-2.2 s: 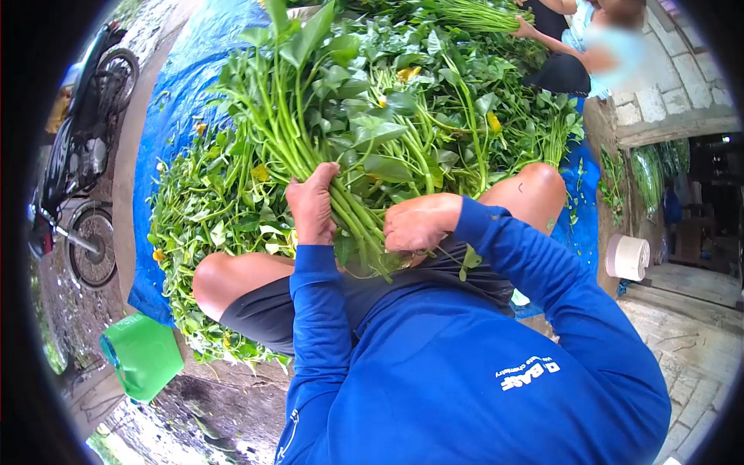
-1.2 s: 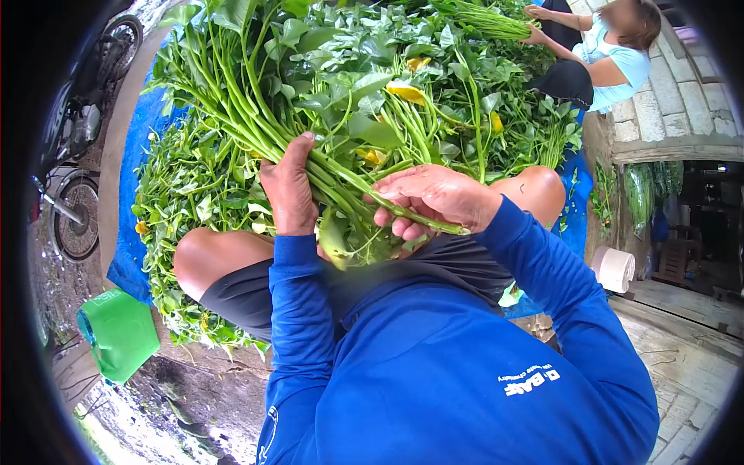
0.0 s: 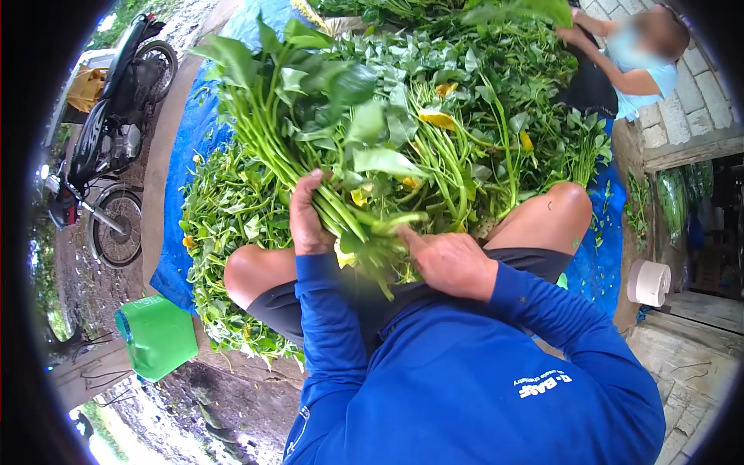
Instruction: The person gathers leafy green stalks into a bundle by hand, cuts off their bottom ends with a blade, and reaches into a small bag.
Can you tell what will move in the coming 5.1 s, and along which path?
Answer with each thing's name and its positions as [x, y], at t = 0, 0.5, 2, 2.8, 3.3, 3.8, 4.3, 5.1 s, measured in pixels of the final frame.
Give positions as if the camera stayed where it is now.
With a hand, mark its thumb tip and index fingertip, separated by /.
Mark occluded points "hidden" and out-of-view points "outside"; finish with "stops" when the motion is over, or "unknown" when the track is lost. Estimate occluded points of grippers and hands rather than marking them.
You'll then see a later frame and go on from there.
bundle of leafy green stalks: [293, 163] [243, 166] [356, 135] [375, 154] [369, 154] [339, 151] [319, 149] [310, 164]
leafy green stalk: [506, 134] [506, 134] [522, 110] [400, 145] hidden hidden hidden hidden
left hand: [313, 172]/[321, 171] [253, 159]/[259, 161] [386, 157]/[381, 160] [403, 168]/[408, 168] [404, 175]/[403, 174] [369, 165]/[374, 169] [339, 150]/[344, 152] [334, 171]/[339, 173]
right hand: [423, 258]/[412, 232] [392, 241]/[411, 235] [523, 135]/[524, 129] [420, 173]/[422, 161] [405, 144]/[417, 150] [406, 131]/[419, 134] [414, 234]/[411, 226] [451, 140]/[452, 145]

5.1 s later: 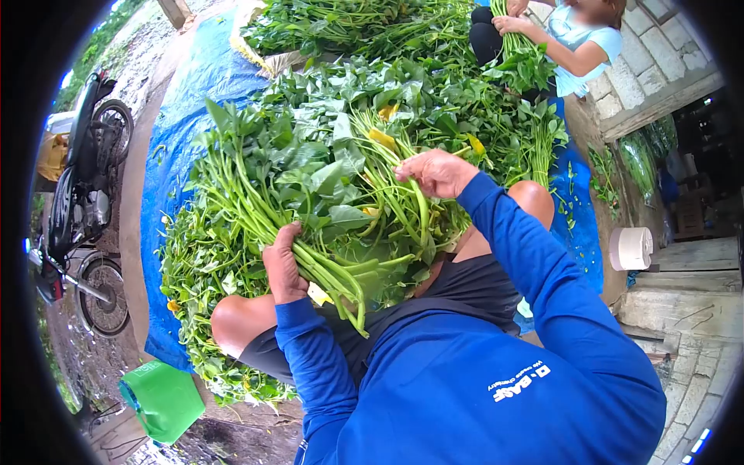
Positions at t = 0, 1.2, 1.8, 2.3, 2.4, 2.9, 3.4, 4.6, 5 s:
bundle of leafy green stalks: [267, 219] [313, 188] [313, 203] [296, 197] [275, 191] [261, 186] [236, 200] [247, 201] [249, 198]
leafy green stalk: [401, 169] [338, 190] hidden hidden hidden hidden hidden hidden hidden
left hand: [291, 222]/[296, 222] [337, 196]/[342, 194] [350, 213]/[355, 214] [326, 208]/[327, 206] [308, 203]/[311, 202] [285, 190]/[298, 190] [255, 204]/[272, 193] [278, 208]/[283, 199] [275, 201]/[286, 199]
right hand: [397, 167]/[400, 172] [355, 201]/[362, 198] [351, 226]/[360, 221] [330, 91]/[336, 90] [362, 84]/[364, 83] [390, 262]/[382, 255] [389, 225]/[389, 218] [342, 256]/[350, 252] [328, 284]/[326, 278]

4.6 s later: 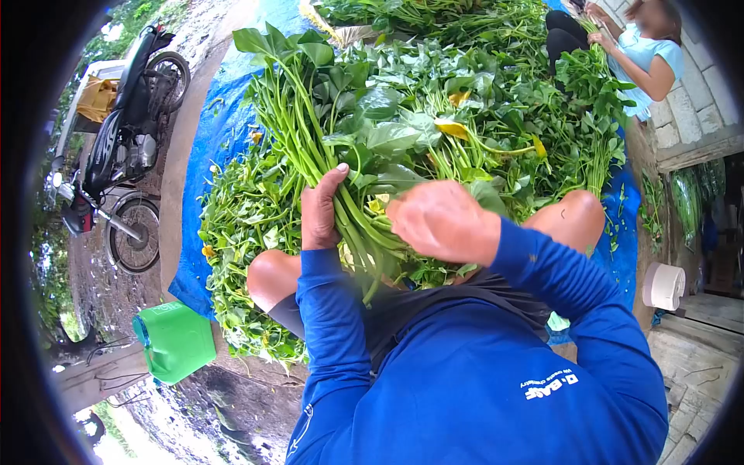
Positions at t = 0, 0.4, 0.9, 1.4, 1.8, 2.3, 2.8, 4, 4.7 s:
bundle of leafy green stalks: [312, 157] [314, 154] [318, 157] [309, 167] [298, 185] [323, 168] [316, 168] [322, 169] [326, 167]
leafy green stalk: hidden hidden hidden hidden hidden hidden [462, 142] [473, 129] [465, 108]
left hand: [343, 169]/[348, 161] [341, 161]/[351, 162] [343, 170]/[357, 167] [337, 180]/[341, 176] [317, 183]/[324, 185] [343, 165]/[350, 170] [342, 173]/[345, 174] [347, 172]/[351, 177] [358, 171]/[363, 176]
right hand: [401, 226]/[409, 223] [387, 249]/[387, 243] [391, 211]/[394, 207] [327, 73]/[343, 54] [446, 169]/[455, 170] [473, 172]/[478, 169] [473, 153]/[477, 163] [492, 146]/[492, 142] [474, 126]/[474, 129]

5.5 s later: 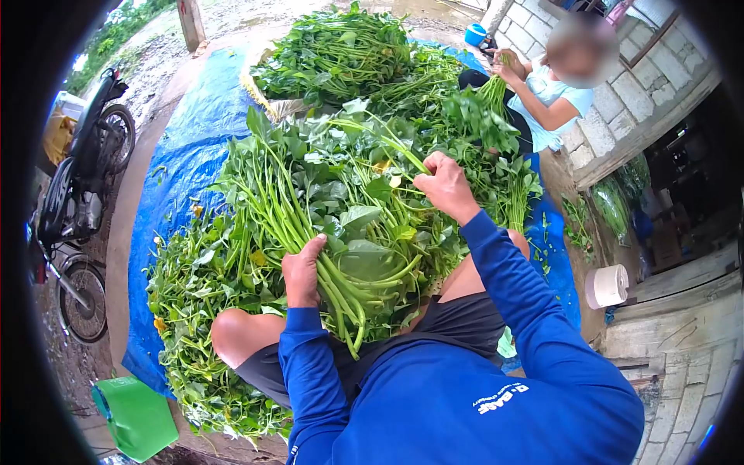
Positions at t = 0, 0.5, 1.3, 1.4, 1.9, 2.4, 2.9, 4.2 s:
bundle of leafy green stalks: [293, 230] [294, 230] [332, 247] [328, 246] [297, 245] [268, 256] [264, 252] [266, 248]
leafy green stalk: [413, 160] [415, 164] [350, 250] hidden hidden hidden hidden hidden
leafy green stalk: hidden hidden hidden hidden hidden [377, 206] [385, 189] [384, 194]
left hand: [321, 236]/[322, 237] [323, 235]/[324, 237] [347, 249]/[355, 251] [344, 250]/[351, 252] [325, 257]/[320, 256] [291, 259]/[291, 259] [287, 255]/[291, 257] [296, 256]/[292, 253]
right hand: [418, 178]/[427, 173] [420, 178]/[421, 175] [367, 267]/[364, 261] [365, 268]/[363, 265] [342, 291]/[336, 274] [376, 223]/[396, 207] [384, 209]/[395, 190] [406, 212]/[395, 207]

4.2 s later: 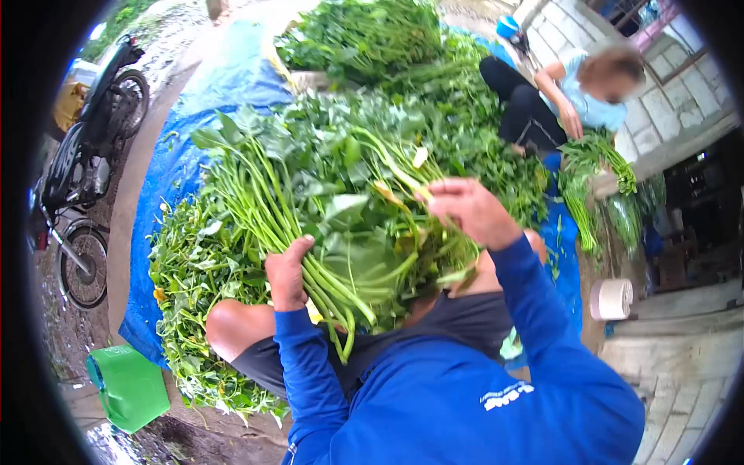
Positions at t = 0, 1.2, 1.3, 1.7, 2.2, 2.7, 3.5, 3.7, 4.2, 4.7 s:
bundle of leafy green stalks: [277, 227] [335, 224] [336, 223] [322, 218] [285, 219] [227, 211] [255, 217] [218, 232] [246, 260] [272, 234]
left hand: [308, 238]/[304, 234] [359, 236]/[359, 235] [361, 234]/[358, 232] [352, 230]/[350, 228] [315, 224]/[317, 221] [257, 225]/[255, 205] [280, 231]/[285, 220] [230, 231]/[237, 224] [261, 258]/[265, 259] [298, 239]/[301, 241]
right hand: [431, 205]/[420, 197] [388, 274]/[382, 259] [387, 275]/[380, 263] [390, 284]/[389, 272] [394, 282]/[402, 285] [403, 310]/[398, 301] [417, 238]/[410, 231] [476, 220]/[471, 214] [414, 196]/[419, 199] [413, 174]/[415, 176]

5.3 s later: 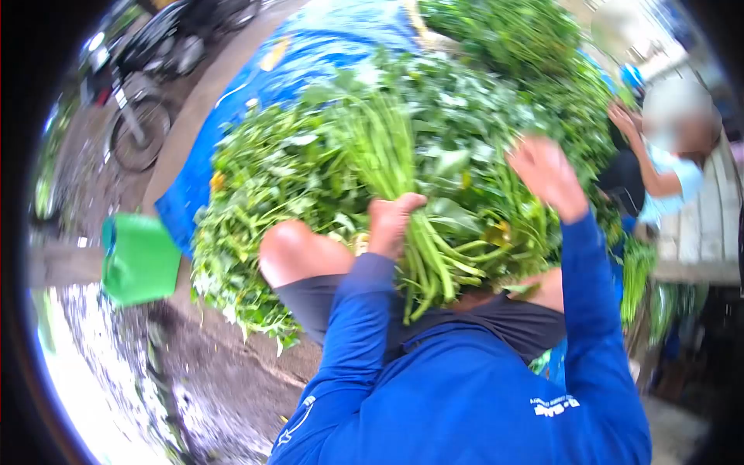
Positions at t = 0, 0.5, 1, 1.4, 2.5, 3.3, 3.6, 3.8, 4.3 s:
bundle of leafy green stalks: [391, 174] [418, 169] [410, 177] [415, 177] [439, 193] [385, 162] [352, 151] [385, 161] [403, 168]
leafy green stalk: hidden hidden [529, 208] [547, 202] [461, 212] hidden hidden hidden hidden
leafy green stalk: hidden hidden hidden hidden hidden hidden hidden [542, 201] [585, 177]
left hand: [418, 197]/[414, 196] [447, 196]/[439, 191] [432, 194]/[430, 196] [436, 196]/[432, 195] [458, 212]/[457, 215] [415, 176]/[407, 175] [381, 160]/[377, 166] [408, 178]/[407, 179] [426, 183]/[425, 186]
right hand: [506, 152]/[521, 157] [514, 236]/[516, 232] [534, 225]/[530, 226] [558, 224]/[550, 220] [470, 236]/[464, 232] [486, 276]/[487, 276] [528, 242]/[523, 233] [545, 220]/[546, 223] [603, 196]/[595, 195]

